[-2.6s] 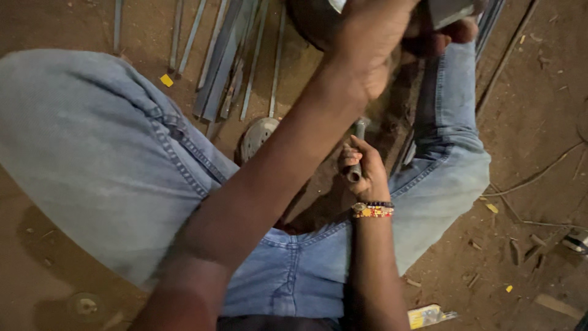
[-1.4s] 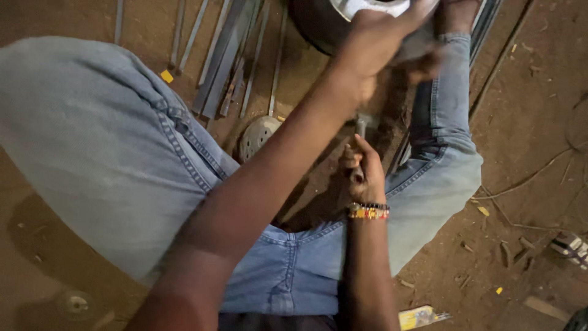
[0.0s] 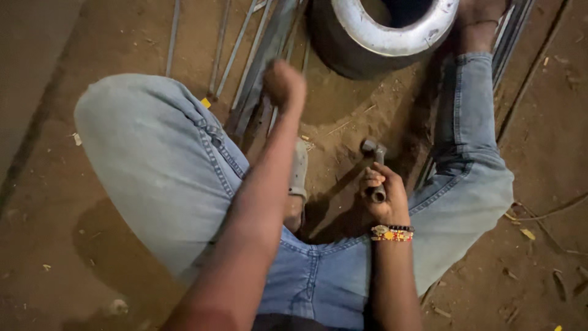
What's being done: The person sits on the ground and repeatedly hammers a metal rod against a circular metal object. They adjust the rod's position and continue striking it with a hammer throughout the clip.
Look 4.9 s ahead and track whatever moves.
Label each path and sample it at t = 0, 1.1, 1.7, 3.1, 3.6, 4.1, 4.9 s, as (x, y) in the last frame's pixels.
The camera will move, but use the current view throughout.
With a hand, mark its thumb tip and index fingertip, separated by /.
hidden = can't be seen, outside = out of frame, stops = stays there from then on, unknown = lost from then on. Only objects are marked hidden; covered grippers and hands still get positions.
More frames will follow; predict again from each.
metal-handled hammer: (378, 167) (380, 168) (377, 173) (512, 20) outside (487, 25) (471, 36)
flat metal strip: hidden (277, 42) (312, 42) (392, 64) (387, 53) (393, 35) (385, 39)
left hand: (302, 64)/(294, 61) (254, 100)/(257, 102) (320, 65)/(322, 68) (358, 90)/(356, 95) (354, 94)/(352, 91) (353, 83)/(354, 83) (365, 82)/(353, 80)
right hand: (376, 166)/(377, 174) (379, 161)/(382, 170) (380, 168)/(384, 174) (486, 43)/(486, 49) (584, 91)/(553, 99) (444, 63)/(445, 72) (434, 65)/(443, 63)

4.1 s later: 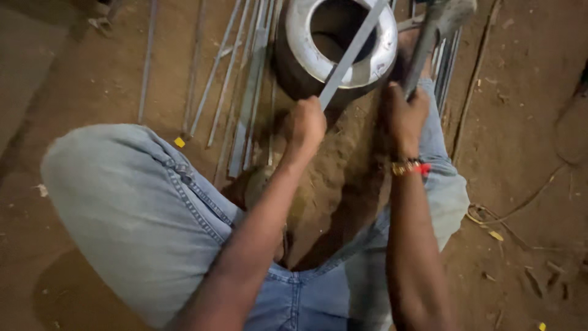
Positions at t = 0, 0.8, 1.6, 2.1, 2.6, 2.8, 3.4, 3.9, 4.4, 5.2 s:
metal-handled hammer: (423, 51) (411, 61) (348, 179) (350, 180) (354, 199) (354, 199) (352, 200) (371, 136) (361, 88) (398, 88)
flat metal strip: (344, 64) (335, 69) (337, 63) (353, 57) (372, 73) (382, 67) (355, 83) (320, 91) (314, 82) (329, 79)
left hand: (313, 110)/(315, 109) (324, 108)/(312, 108) (332, 89)/(343, 106) (343, 52)/(372, 62) (352, 67)/(379, 73) (361, 66)/(383, 69) (336, 67)/(358, 70) (318, 105)/(318, 105) (321, 88)/(322, 92) (328, 110)/(328, 113)
right hand: (392, 86)/(395, 94) (383, 89)/(391, 86) (345, 183)/(345, 187) (349, 181)/(340, 184) (350, 178)/(346, 182) (349, 175)/(349, 181) (346, 177)/(343, 179) (360, 165)/(360, 169) (366, 101)/(374, 93) (371, 122)/(373, 124)

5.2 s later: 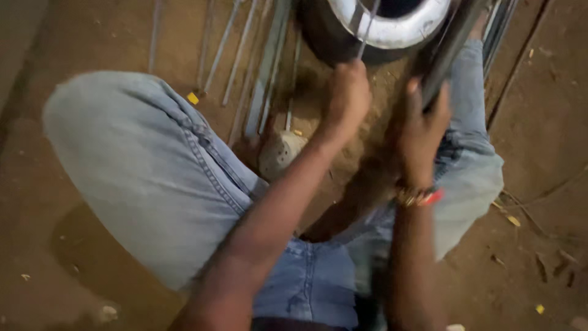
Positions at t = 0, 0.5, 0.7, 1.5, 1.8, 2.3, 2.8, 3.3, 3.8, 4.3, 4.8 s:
metal-handled hammer: (450, 51) (358, 163) (357, 165) (359, 180) (362, 159) (432, 26) (388, 155) (366, 168) (360, 168) (360, 170) (439, 116)
flat metal strip: (367, 32) (433, 19) (450, 18) (439, 26) (386, 48) (370, 40) (333, 3) (381, 19) (405, 8) (453, 4) (371, 14)
left hand: (360, 70)/(359, 74) (419, 15)/(448, 26) (433, 7)/(455, 29) (423, 13)/(433, 39) (393, 69)/(388, 78) (351, 95)/(349, 97) (324, 33)/(316, 16) (338, 42)/(334, 27) (407, 44)/(409, 55) (435, 5)/(453, 16) (348, 70)/(343, 65)
right hand: (410, 88)/(411, 91) (354, 156)/(353, 165) (354, 158)/(352, 166) (359, 155)/(356, 158) (356, 154)/(356, 161) (411, 36)/(438, 18) (369, 166)/(368, 172) (361, 171)/(364, 176) (355, 169)/(358, 176) (360, 163)/(359, 170) (413, 151)/(429, 129)

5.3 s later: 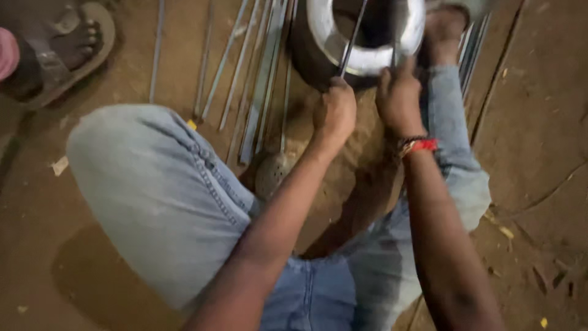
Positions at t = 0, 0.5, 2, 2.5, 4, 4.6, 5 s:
metal-handled hammer: (398, 41) (365, 177) (368, 198) (443, 87) (358, 199) (361, 213) (366, 160)
flat metal strip: (353, 41) (390, 51) (426, 60) (356, 69) (423, 60) (430, 62) (371, 84)
left hand: (340, 93)/(336, 87) (394, 74)/(402, 84) (400, 46)/(424, 60) (350, 95)/(346, 102) (401, 37)/(426, 40) (411, 42)/(426, 55) (378, 69)/(374, 100)
right hand: (402, 60)/(424, 44) (358, 174)/(360, 183) (361, 168)/(356, 168) (412, 126)/(414, 120) (355, 188)/(351, 189) (351, 183)/(347, 188) (364, 163)/(362, 173)

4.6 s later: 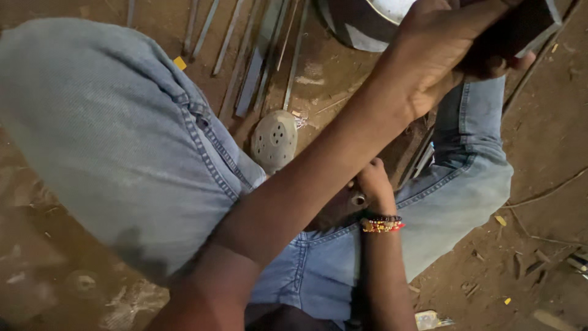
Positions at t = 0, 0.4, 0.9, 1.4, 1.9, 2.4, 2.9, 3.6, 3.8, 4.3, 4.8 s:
metal-handled hammer: (359, 191) (381, 137) (510, 28) (399, 133) (371, 163) (369, 175) (366, 166) (364, 181) (370, 158) (482, 48) (510, 66)
flat metal strip: (524, 28) (416, 45) (390, 34) (387, 35) (492, 45) (559, 49) (544, 43) (524, 42) (459, 45) (396, 19) (393, 31)
left hand: outside/(516, 16) (433, 27)/(413, 67) (387, 50)/(384, 70) (371, 36)/(376, 73) (483, 20)/(492, 36) (540, 15)/(557, 40) (533, 23)/(542, 31) (517, 16)/(524, 34) (457, 22)/(455, 34) (400, 26)/(395, 44) (371, 79)/(370, 84)
right hand: (354, 158)/(349, 162) (377, 140)/(373, 152) (489, 32)/(509, 8) (385, 151)/(375, 163) (375, 148)/(372, 162) (371, 149)/(373, 152) (371, 151)/(370, 162) (367, 148)/(361, 147) (371, 144)/(370, 158) (461, 67)/(448, 74) (476, 87)/(462, 82)

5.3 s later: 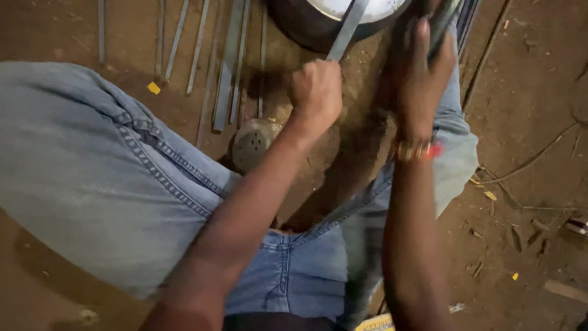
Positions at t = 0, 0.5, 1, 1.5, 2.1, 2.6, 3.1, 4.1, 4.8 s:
metal-handled hammer: (439, 23) (354, 154) (341, 139) (347, 136) (347, 143) (348, 145) (347, 147) (347, 147) (343, 148)
flat metal strip: (229, 63) (229, 63) (229, 63) (229, 63) (229, 63) (232, 18) (252, 44) (377, 13) (395, 17)
left hand: (330, 76)/(331, 78) (420, 140)/(425, 124) (378, 231)/(389, 214) (387, 228)/(388, 211) (330, 130)/(334, 127) (222, 91)/(218, 89) (263, 69)/(265, 77) (369, 60)/(381, 68) (393, 35)/(402, 48)
right hand: (419, 36)/(410, 48) (347, 151)/(343, 157) (319, 157)/(325, 159) (316, 158)/(324, 162) (330, 156)/(333, 167) (331, 154)/(333, 165) (329, 154)/(332, 168) stops

